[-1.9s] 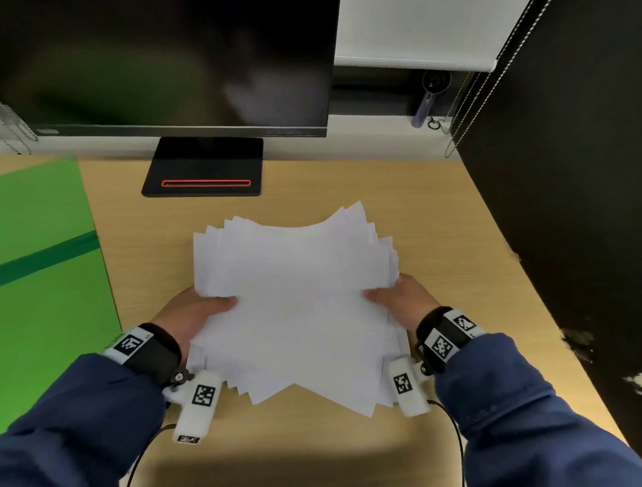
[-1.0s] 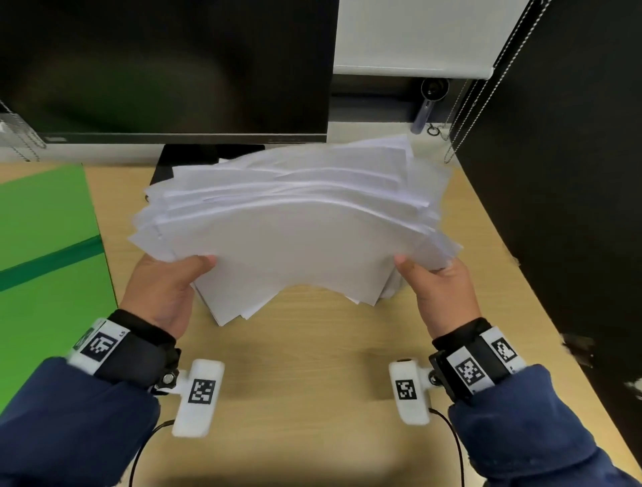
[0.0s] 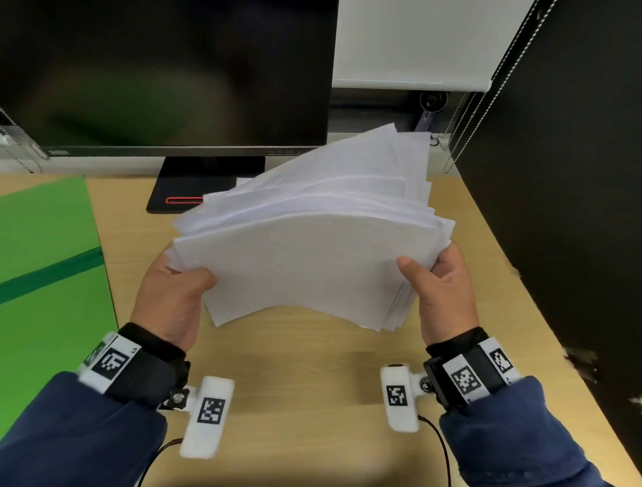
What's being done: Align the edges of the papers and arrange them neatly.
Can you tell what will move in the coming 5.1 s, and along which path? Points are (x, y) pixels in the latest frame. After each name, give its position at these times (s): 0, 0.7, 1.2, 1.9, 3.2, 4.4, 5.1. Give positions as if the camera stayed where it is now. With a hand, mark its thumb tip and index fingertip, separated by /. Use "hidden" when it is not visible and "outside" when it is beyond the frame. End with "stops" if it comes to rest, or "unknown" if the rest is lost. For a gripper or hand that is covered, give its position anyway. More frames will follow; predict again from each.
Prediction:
stack of white papers: (313, 241) (305, 250) (311, 238) (312, 260) (321, 256) (311, 255) (306, 260)
left hand: (218, 280)/(230, 242) (206, 284)/(201, 229) (214, 265)/(216, 233) (219, 255)/(218, 227) (223, 268)/(212, 227) (216, 261)/(216, 217) (220, 256)/(221, 216)
right hand: (399, 261)/(414, 235) (402, 278)/(427, 224) (408, 260)/(414, 233) (407, 256)/(407, 244) (407, 274)/(413, 240) (387, 270)/(396, 239) (408, 246)/(415, 208)

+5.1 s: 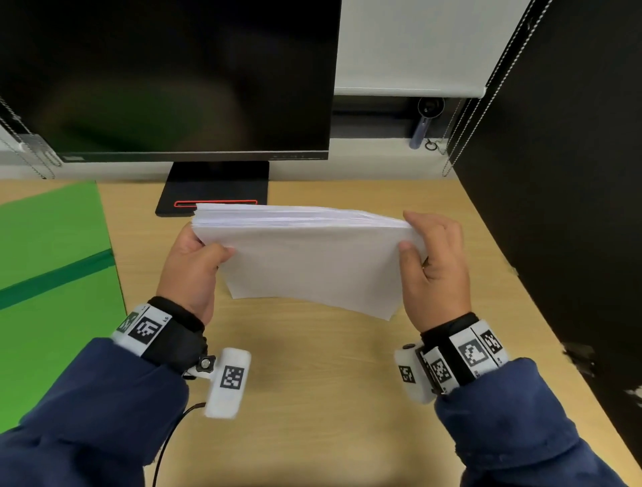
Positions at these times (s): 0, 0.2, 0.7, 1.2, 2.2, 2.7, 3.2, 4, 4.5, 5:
stack of white papers: (311, 257) (317, 261) (318, 253) (317, 263) (318, 254) (313, 255) (313, 269) (311, 266) (310, 269) (333, 277)
left hand: (229, 254)/(230, 216) (235, 257)/(244, 232) (230, 249)/(233, 217) (227, 236)/(227, 196) (232, 251)/(238, 228) (227, 255)/(229, 229) (237, 278)/(239, 251) (221, 251)/(223, 228) (219, 253)/(216, 222) (345, 239)/(341, 242)
right hand: (409, 243)/(414, 206) (400, 257)/(405, 223) (401, 258)/(399, 233) (412, 256)/(426, 207) (400, 263)/(397, 238) (398, 271)/(390, 250) (383, 290)/(382, 270) (403, 260)/(398, 249) (400, 255)/(402, 245) (401, 258)/(405, 255)

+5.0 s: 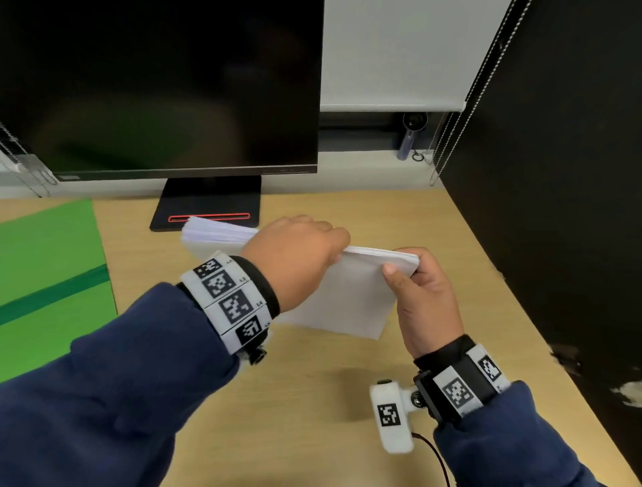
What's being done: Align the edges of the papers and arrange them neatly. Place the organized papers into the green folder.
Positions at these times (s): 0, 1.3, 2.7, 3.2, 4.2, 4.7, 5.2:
stack of white papers: (321, 286) (315, 256) (310, 250) (313, 252) (314, 249) (214, 298) (179, 311)
green folder: (50, 296) (50, 296) (50, 296) (50, 296) (50, 296) (50, 296) (40, 315)
left hand: (331, 249)/(328, 252) (234, 199)/(219, 149) (223, 187)/(240, 184) (246, 233)/(246, 214) (241, 270)/(248, 258) (16, 293)/(18, 297) unknown
right hand: (386, 266)/(389, 263) (398, 229)/(427, 174) (401, 215)/(392, 212) (374, 252)/(380, 230) (363, 288)/(355, 269) (251, 326)/(241, 308) unknown

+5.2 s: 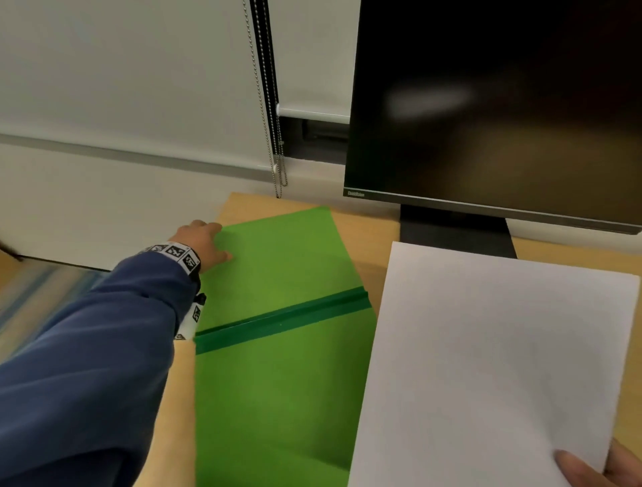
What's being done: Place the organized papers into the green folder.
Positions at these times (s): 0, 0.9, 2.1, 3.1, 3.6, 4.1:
stack of white papers: (515, 386) (431, 390) hidden hidden hidden hidden
green folder: (293, 327) (268, 348) (388, 389) (380, 405) (570, 427) (603, 436)

